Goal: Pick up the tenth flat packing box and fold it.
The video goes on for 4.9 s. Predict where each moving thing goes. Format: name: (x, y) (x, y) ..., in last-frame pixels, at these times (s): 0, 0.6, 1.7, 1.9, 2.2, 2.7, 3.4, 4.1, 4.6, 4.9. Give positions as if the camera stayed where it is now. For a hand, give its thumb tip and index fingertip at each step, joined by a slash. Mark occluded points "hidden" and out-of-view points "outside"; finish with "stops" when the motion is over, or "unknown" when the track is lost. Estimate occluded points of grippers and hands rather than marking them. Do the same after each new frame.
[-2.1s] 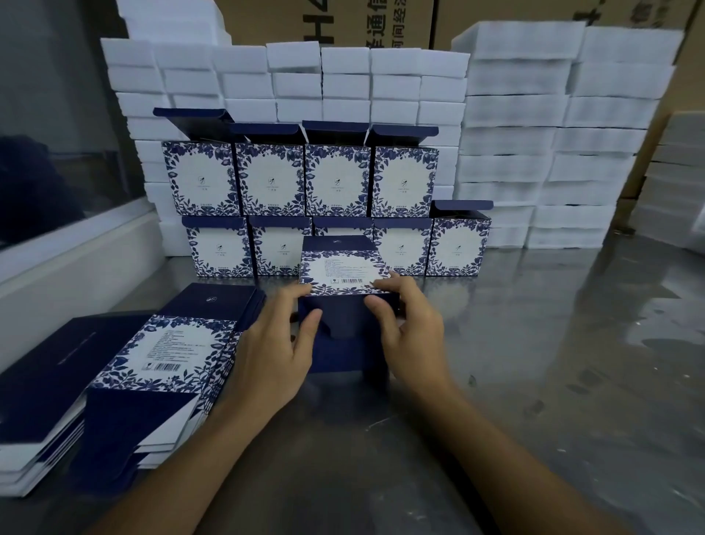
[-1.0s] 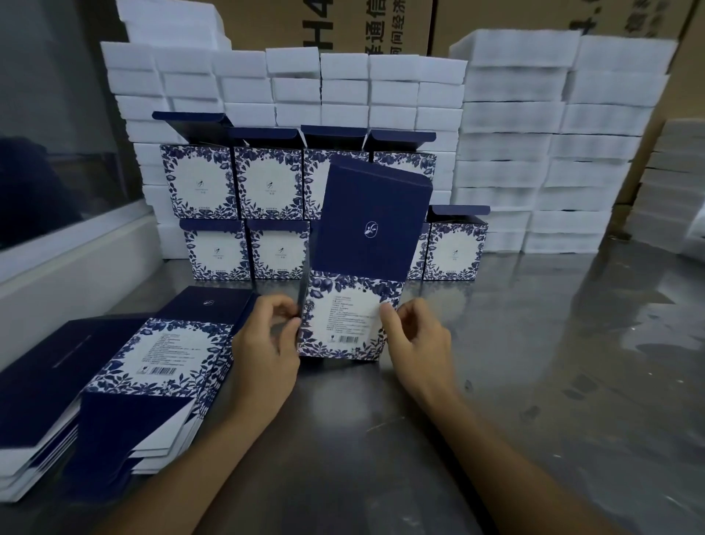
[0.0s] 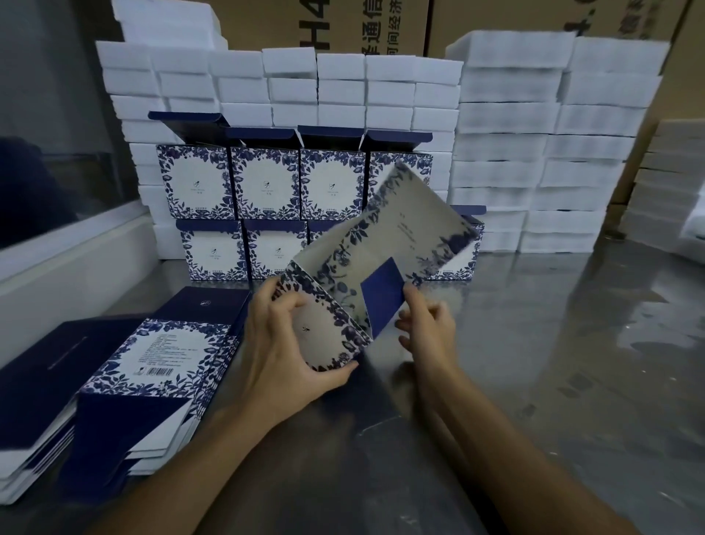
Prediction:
navy and white floral packing box: (347, 292) (346, 295) (363, 293) (371, 301) (354, 307) (331, 306) (342, 296) (357, 306) (349, 320) (359, 315)
left hand: (356, 369)/(306, 296) (357, 369)/(305, 301) (385, 386)/(341, 283) (362, 344)/(330, 271) (298, 301)/(297, 285) (271, 305)/(286, 323) (310, 309)/(305, 360) (283, 295)/(302, 296) (288, 306)/(311, 310) (322, 317)/(295, 285)
right hand: (407, 282)/(403, 306) (378, 303)/(391, 339) (412, 261)/(402, 271) (426, 261)/(416, 272) (405, 267)/(399, 286) (358, 297)/(367, 270) (375, 283)/(384, 260) (422, 264)/(400, 289) (405, 284)/(391, 302) (424, 276)/(394, 272)

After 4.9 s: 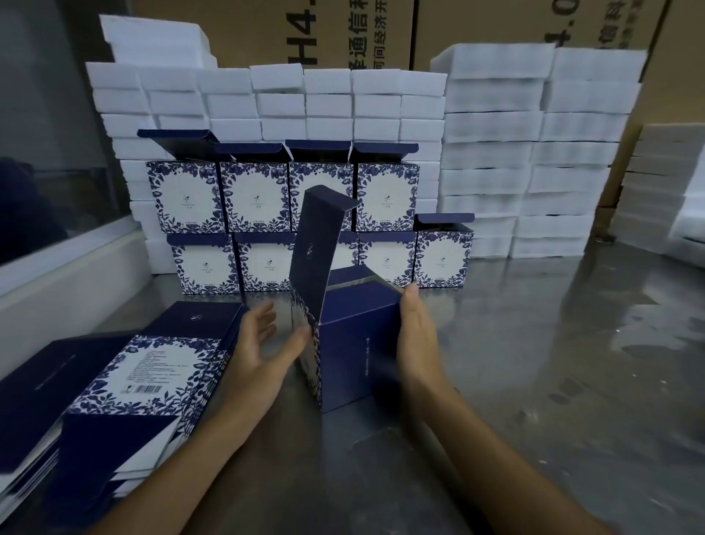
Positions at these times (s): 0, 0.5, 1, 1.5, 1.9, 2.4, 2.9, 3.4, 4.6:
navy and white floral packing box: (347, 325) (339, 324) (336, 329) (329, 328) (322, 323) (328, 326) (337, 319) (337, 315) (333, 336)
left hand: (307, 329)/(282, 297) (309, 326)/(280, 304) (290, 315)/(283, 284) (292, 314)/(298, 301) (296, 316)/(296, 305) (309, 321)/(294, 302) (312, 344)/(291, 303) (309, 357)/(295, 310) (289, 316)/(278, 272)
right hand: (410, 285)/(381, 282) (384, 302)/(373, 322) (392, 292)/(383, 287) (350, 309)/(347, 296) (321, 310)/(317, 305) (350, 308)/(352, 298) (398, 308)/(391, 288) (376, 318)/(382, 316) (385, 288)/(364, 283)

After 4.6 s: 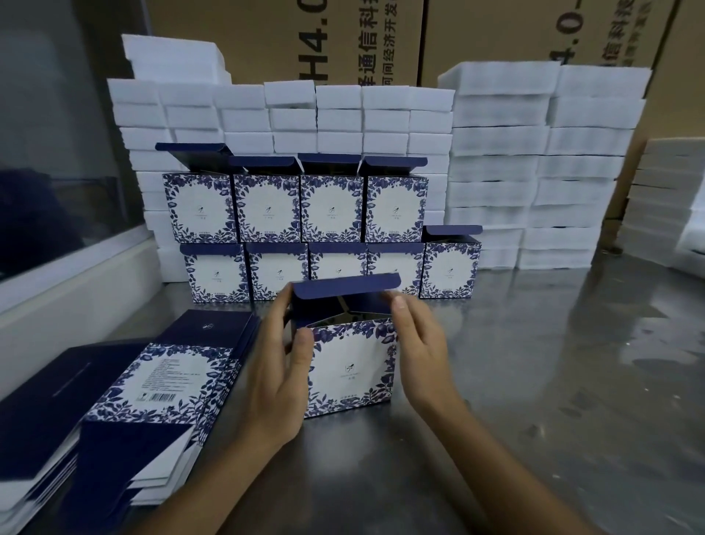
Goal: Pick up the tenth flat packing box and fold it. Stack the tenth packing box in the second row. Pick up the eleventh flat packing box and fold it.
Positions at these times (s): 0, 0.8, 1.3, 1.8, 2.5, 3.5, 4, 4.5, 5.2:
navy and white floral packing box: (347, 347) (345, 349) (335, 345) (332, 344) (343, 340) (497, 202) (463, 208) (453, 207) (453, 207)
left hand: (305, 328)/(294, 284) (303, 329)/(296, 305) (306, 329)/(311, 317) (301, 325)/(304, 318) (300, 327)/(306, 310) (325, 369)/(319, 368) (325, 366)/(318, 365) (325, 364)/(319, 364) (244, 359)/(187, 337)
right hand: (398, 301)/(376, 295) (402, 327)/(372, 301) (345, 326)/(338, 315) (346, 322)/(344, 316) (371, 330)/(379, 300) (453, 233)/(547, 192) (430, 223)/(474, 186) (405, 324)/(414, 323) (430, 338)/(428, 346)

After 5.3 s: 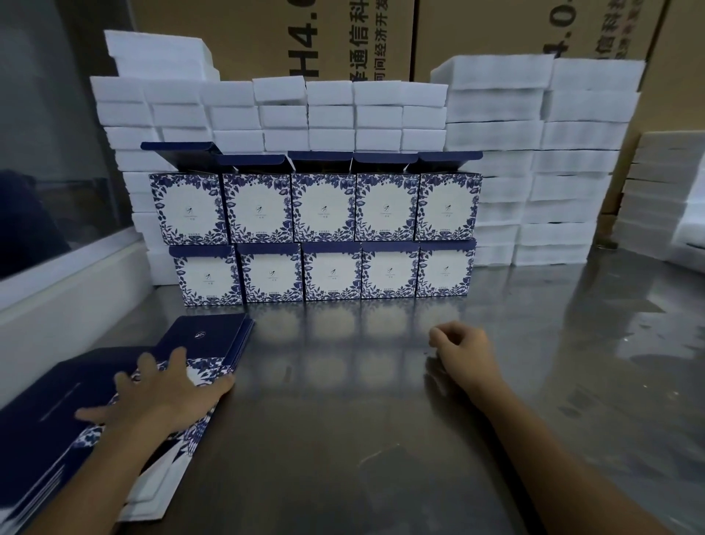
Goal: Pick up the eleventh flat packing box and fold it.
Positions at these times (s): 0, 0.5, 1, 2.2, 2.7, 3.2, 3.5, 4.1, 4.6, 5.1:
navy and white floral packing box: (104, 406) (110, 390) (157, 329) (333, 353) (334, 349) (335, 344) (343, 338) (343, 323) (344, 320) (333, 313)
left hand: (234, 368)/(178, 342) (200, 380)/(187, 355) (230, 374)/(268, 314) (202, 292)/(262, 294) unknown
right hand: (433, 336)/(428, 343) (427, 337)/(424, 349) (368, 332)/(365, 350) (416, 327)/(410, 334) unknown

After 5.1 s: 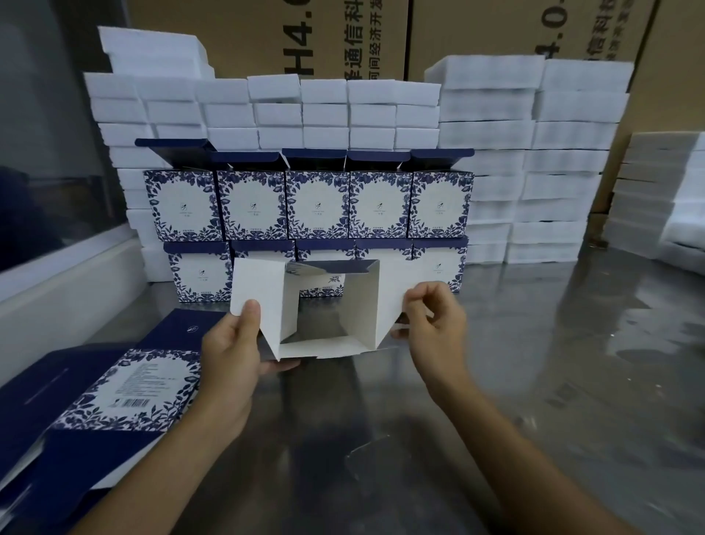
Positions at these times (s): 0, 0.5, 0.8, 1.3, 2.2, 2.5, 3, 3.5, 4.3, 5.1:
navy and white floral packing box: (325, 307) (327, 309) (324, 313) (314, 307) (324, 308) (323, 311) (324, 321) (321, 326) stops
left hand: (253, 303)/(273, 314) (261, 310)/(273, 314) (283, 323)/(283, 359) (301, 339)/(302, 337) (306, 343)/(310, 345) (302, 346)/(304, 352) (302, 354)/(283, 344) (303, 329)/(297, 310) (299, 315)/(296, 336) (292, 312)/(292, 329)
right hand: (412, 296)/(408, 297) (365, 316)/(367, 329) (373, 318)/(387, 327) (326, 340)/(334, 384) (345, 338)/(348, 377) (372, 328)/(374, 364) (374, 326)/(394, 309) (376, 323)/(378, 336) (356, 325)/(356, 309) (359, 362)/(377, 375)

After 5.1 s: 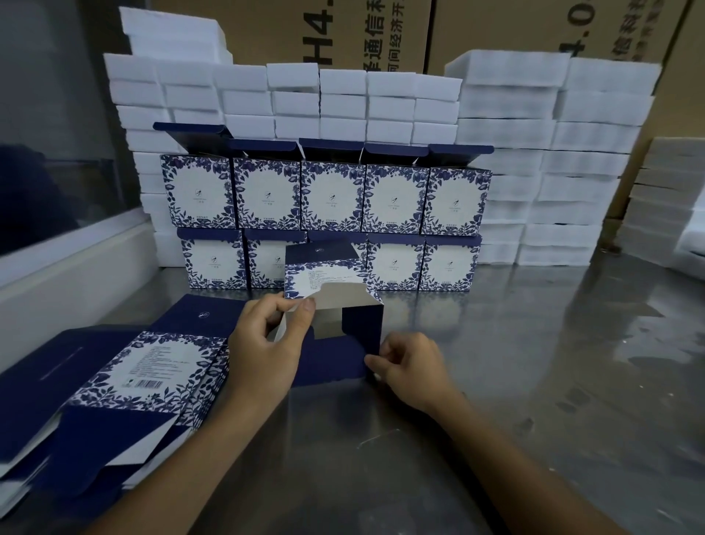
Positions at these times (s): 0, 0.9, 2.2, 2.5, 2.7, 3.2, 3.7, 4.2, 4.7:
navy and white floral packing box: (333, 318) (344, 323) (355, 322) (349, 321) (338, 319) (335, 318) (341, 317) (337, 318) (334, 283)
left hand: (307, 303)/(306, 319) (309, 318)/(294, 345) (312, 340)/(302, 364) (311, 322)/(314, 294) (311, 315)/(312, 303) (320, 319)/(312, 309) (333, 346)/(317, 303) (324, 350)/(297, 295) (333, 346)/(287, 315)
right hand: (369, 356)/(387, 370) (386, 294)/(376, 307) (402, 290)/(385, 300) (387, 304)/(382, 307) (359, 311)/(354, 303) (352, 312)/(348, 304) (384, 314)/(379, 295) (348, 346)/(379, 303) (354, 331)/(378, 322)

